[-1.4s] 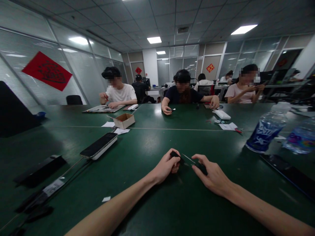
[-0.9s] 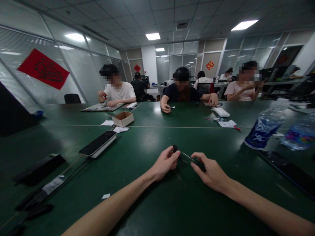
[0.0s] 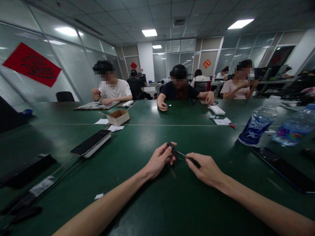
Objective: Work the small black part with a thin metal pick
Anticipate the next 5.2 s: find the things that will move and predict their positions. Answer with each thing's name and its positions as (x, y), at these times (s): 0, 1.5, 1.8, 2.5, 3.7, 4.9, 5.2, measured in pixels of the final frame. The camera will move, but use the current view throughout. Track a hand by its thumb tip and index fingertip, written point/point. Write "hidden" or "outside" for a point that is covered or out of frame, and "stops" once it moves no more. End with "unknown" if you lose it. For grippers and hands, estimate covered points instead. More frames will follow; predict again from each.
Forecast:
thin metal pick with dark handle: (189, 159) hidden (183, 161) (188, 153) (188, 155) (187, 159) (188, 158)

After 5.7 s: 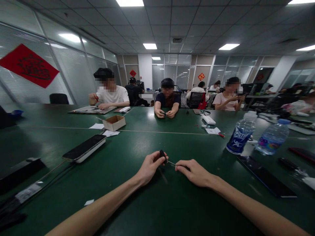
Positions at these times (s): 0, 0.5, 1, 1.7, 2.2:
thin metal pick with dark handle: (179, 167) (174, 165) (174, 164) (242, 156) (229, 153)
right hand: (179, 167)/(176, 171) (176, 166)/(174, 173) (177, 165)/(175, 171) (230, 153)/(235, 156) (224, 158)/(225, 155)

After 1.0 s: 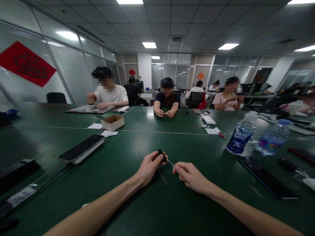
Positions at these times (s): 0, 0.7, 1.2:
thin metal pick with dark handle: (174, 166) (243, 157) (230, 154)
right hand: (177, 166)/(175, 173) (231, 154)/(236, 158) (225, 159)/(226, 156)

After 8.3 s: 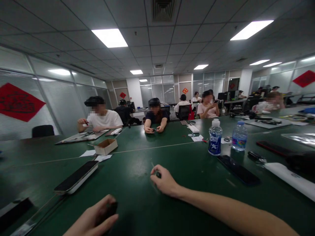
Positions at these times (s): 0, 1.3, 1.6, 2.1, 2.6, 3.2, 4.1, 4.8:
small black plastic part: (110, 210) (155, 164) (157, 163) (156, 162) (156, 162) (157, 162) (158, 164) (159, 166)
thin metal pick with dark handle: (157, 172) (171, 168) (172, 167) (172, 169) (171, 169) (171, 170) (171, 171) (173, 167)
left hand: (124, 206)/(125, 197) (158, 163)/(159, 161) (159, 165)/(159, 161) (158, 164)/(160, 161) (157, 163)/(160, 160) (157, 163)/(160, 161) (160, 167)/(161, 164) (162, 169)/(163, 166)
right hand: (152, 177)/(151, 174) (173, 172)/(171, 168) (173, 170)/(171, 167) (173, 172)/(171, 168) (172, 171)/(170, 168) (173, 174)/(168, 168) (173, 175)/(169, 170) (174, 171)/(169, 166)

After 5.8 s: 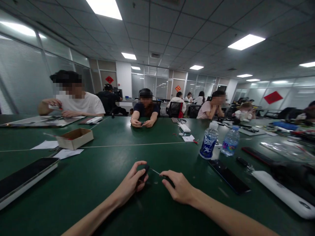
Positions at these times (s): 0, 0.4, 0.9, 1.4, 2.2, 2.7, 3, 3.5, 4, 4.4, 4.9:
left hand: (144, 168)/(147, 164) (146, 166)/(149, 169) (145, 167)/(149, 169) (146, 168)/(149, 167) (147, 169)/(149, 170) (147, 171)/(150, 169) (148, 172)/(150, 170) (144, 168)/(150, 167) (145, 169)/(149, 164) (147, 171)/(151, 167) (148, 172)/(151, 171)

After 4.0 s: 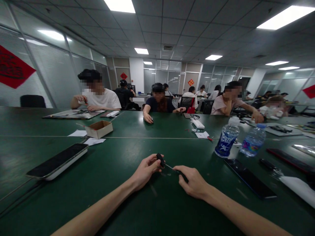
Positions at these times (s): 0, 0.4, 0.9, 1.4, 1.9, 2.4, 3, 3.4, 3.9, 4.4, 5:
left hand: (161, 160)/(164, 156) (163, 162)/(166, 159) (164, 163)/(166, 162) (166, 167)/(167, 166) (160, 160)/(164, 157) (162, 162)/(165, 157) (161, 161)/(164, 160) (161, 161)/(164, 160) (161, 161)/(164, 160) (161, 161)/(164, 159) (163, 164)/(166, 163)

